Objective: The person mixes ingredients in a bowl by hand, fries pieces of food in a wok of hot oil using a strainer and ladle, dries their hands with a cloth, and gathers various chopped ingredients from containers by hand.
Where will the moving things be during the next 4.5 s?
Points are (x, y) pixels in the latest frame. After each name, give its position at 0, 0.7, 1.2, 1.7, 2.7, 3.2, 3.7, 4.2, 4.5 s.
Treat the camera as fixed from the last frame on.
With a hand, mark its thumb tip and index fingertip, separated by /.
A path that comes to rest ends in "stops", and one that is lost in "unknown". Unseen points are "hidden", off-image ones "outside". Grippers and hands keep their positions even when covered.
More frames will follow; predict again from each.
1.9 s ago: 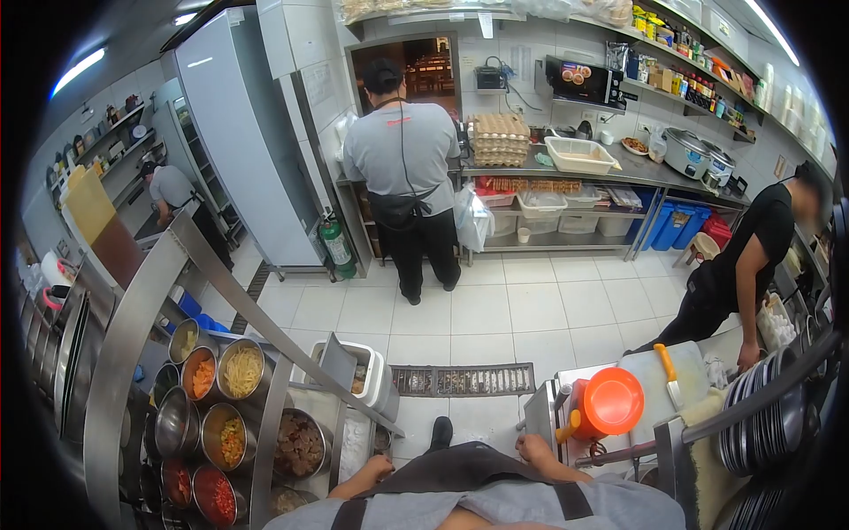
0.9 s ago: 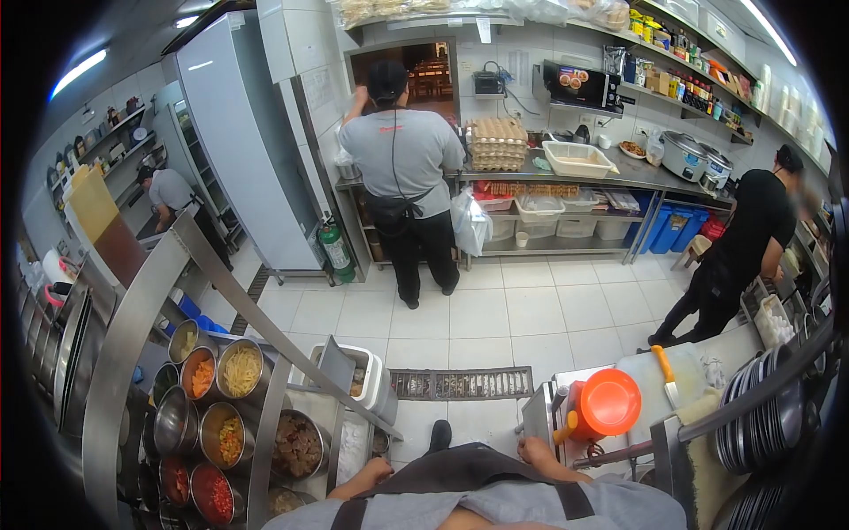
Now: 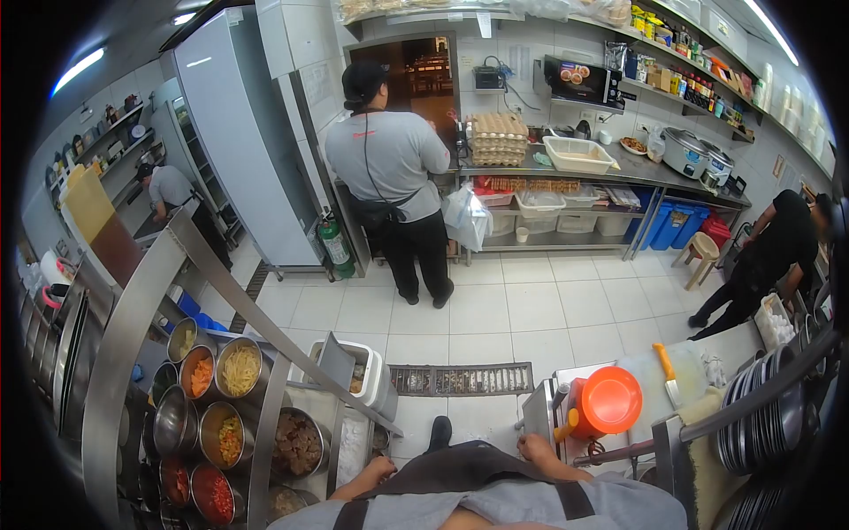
left hand: (396, 468)/(395, 468) (395, 468)/(395, 465) (394, 468)/(392, 466) (460, 399)/(475, 383) unknown
right hand: (520, 440)/(520, 440) (521, 442)/(521, 442) (516, 442)/(519, 439) (515, 447)/(518, 445) (510, 508)/(513, 505) outside outside outside outside

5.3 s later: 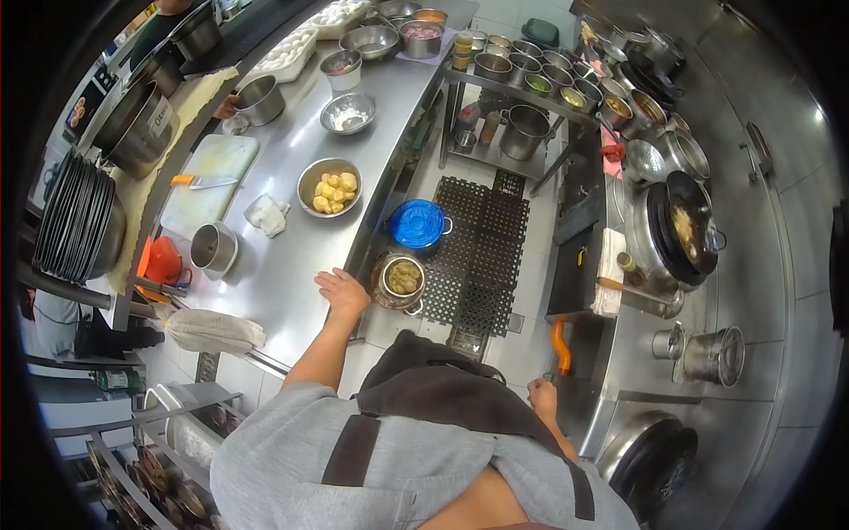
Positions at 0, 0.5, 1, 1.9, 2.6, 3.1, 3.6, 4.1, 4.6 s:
long-handled wire mesh strainer: (731, 356) (731, 356) (731, 356) (731, 356) (731, 356) (732, 355) (750, 295) (699, 244) (701, 201)
left hand: (355, 285)/(333, 266) (427, 210)/(420, 193) (410, 136)/(396, 114) (420, 136)/(397, 115) (416, 138)/(398, 118) (415, 141)/(397, 123) (417, 146)/(406, 139) (412, 143)/(398, 128) (411, 139)/(395, 126)
right hand: (533, 380)/(534, 382) (539, 330)/(539, 334) (559, 246)/(559, 249) (574, 239)/(572, 243) (670, 371)/(664, 382) (714, 346)/(711, 358) (706, 282)/(708, 289) (680, 243)/(680, 244) (686, 233)/(687, 231)

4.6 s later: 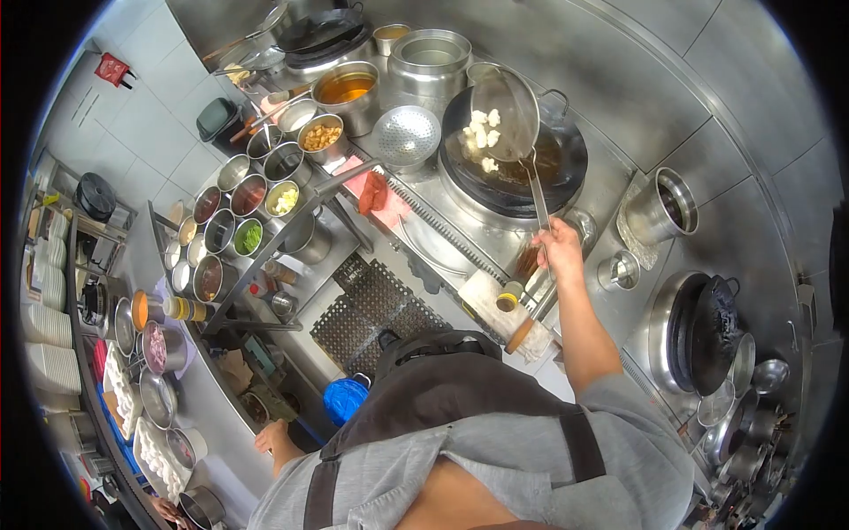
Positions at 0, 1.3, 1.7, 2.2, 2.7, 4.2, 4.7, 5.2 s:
long-handled wire mesh strainer: (504, 115) (553, 140) (503, 118) (500, 109) (531, 110) hidden hidden hidden
left hand: (272, 426)/(257, 440) (280, 423)/(258, 440) (276, 424)/(260, 438) (280, 423)/(254, 437) (278, 421)/(256, 434) (259, 449)/(249, 454) (259, 459)/(248, 462) (257, 461)/(246, 464)
right hand: (542, 229)/(538, 219) (551, 229)/(557, 215) (522, 208)/(520, 203) (543, 221)/(541, 205) (566, 215)/(569, 195) (347, 319)/(351, 315) (333, 347)/(335, 342) (327, 318)/(327, 314)

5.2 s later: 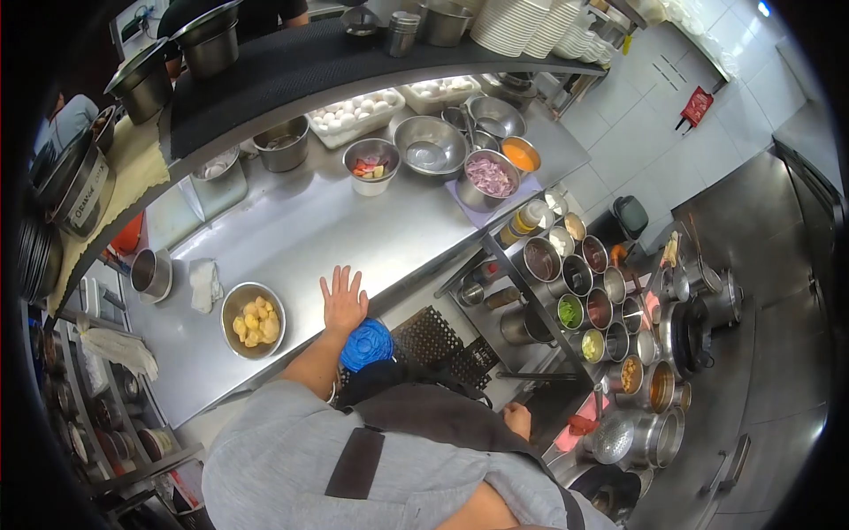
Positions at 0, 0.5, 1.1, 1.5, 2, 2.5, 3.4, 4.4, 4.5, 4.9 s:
right hand: (508, 404)/(509, 401) (494, 415)/(492, 417) (492, 420)/(492, 423) (501, 420)/(501, 414) (497, 419)/(496, 415) (497, 422)/(496, 418) (502, 423)/(500, 420) (497, 417)/(497, 415) stops

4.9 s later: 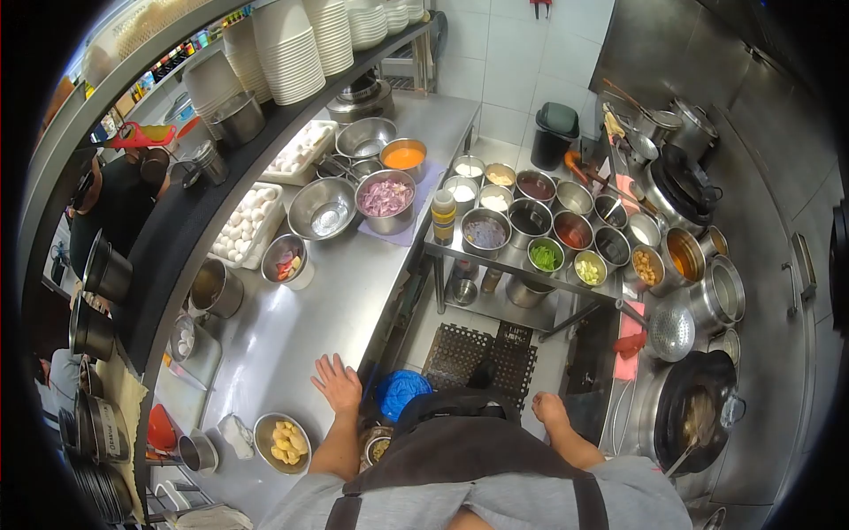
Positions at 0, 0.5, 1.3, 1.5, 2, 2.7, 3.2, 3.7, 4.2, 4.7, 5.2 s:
left hand: (347, 368)/(334, 354) (349, 367)/(337, 354) (520, 295)/(521, 288) (574, 271)/(579, 265) (594, 269)/(591, 268) (584, 262)/(586, 257) (589, 272)/(585, 274) (593, 275)/(595, 274) (588, 281)/(590, 286) (582, 282)/(581, 284) (581, 277)/(579, 281)
right hand: (536, 401)/(537, 397) (539, 413)/(539, 408) (579, 381)/(578, 378) (596, 367)/(595, 365) (611, 374)/(607, 377) (607, 360)/(604, 360) (613, 360)/(609, 361) (608, 362)/(607, 362) (611, 369)/(610, 366) (613, 368)/(612, 365) (616, 360)/(615, 360)

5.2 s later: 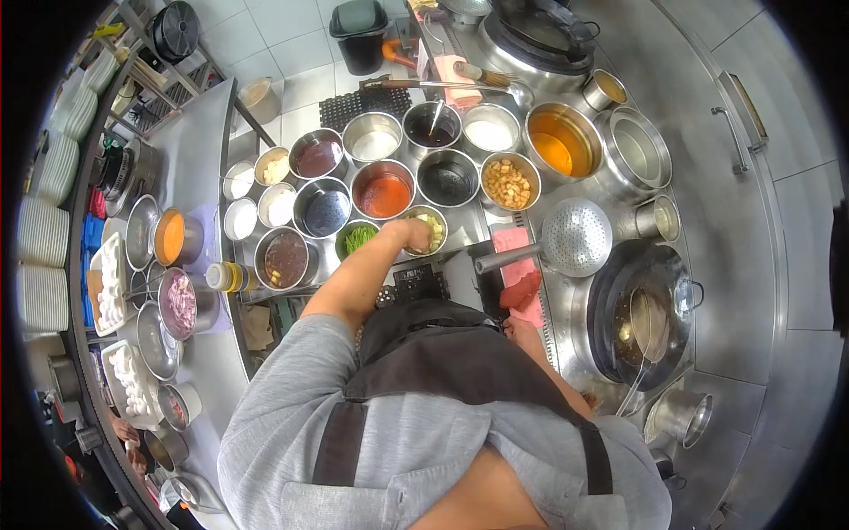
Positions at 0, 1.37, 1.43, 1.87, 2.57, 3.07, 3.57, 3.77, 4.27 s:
small steel bowl of mixed chopped vegetables: (178, 405) (178, 405) (178, 405) (178, 405) (178, 405) (192, 433) (225, 478) (218, 489) hidden
handful of pale green vegetable chunks: hidden hidden (422, 230) (333, 277) (173, 416) (200, 431) (228, 481) hidden hidden
left hand: (420, 246)/(422, 247) (424, 243)/(426, 238) (423, 236)/(424, 231) (335, 278)/(334, 275) (161, 417)/(155, 417) (194, 450)/(198, 454) (219, 496)/(219, 505) (190, 458)/(182, 463) (335, 211)/(333, 199)
right hand: (508, 325)/(507, 322) (505, 320)/(502, 317) (503, 320)/(501, 317) (481, 319)/(481, 315) (373, 318)/(371, 311) (408, 327)/(408, 322) (377, 333)/(376, 325) (397, 329)/(395, 323) (503, 332)/(504, 325)

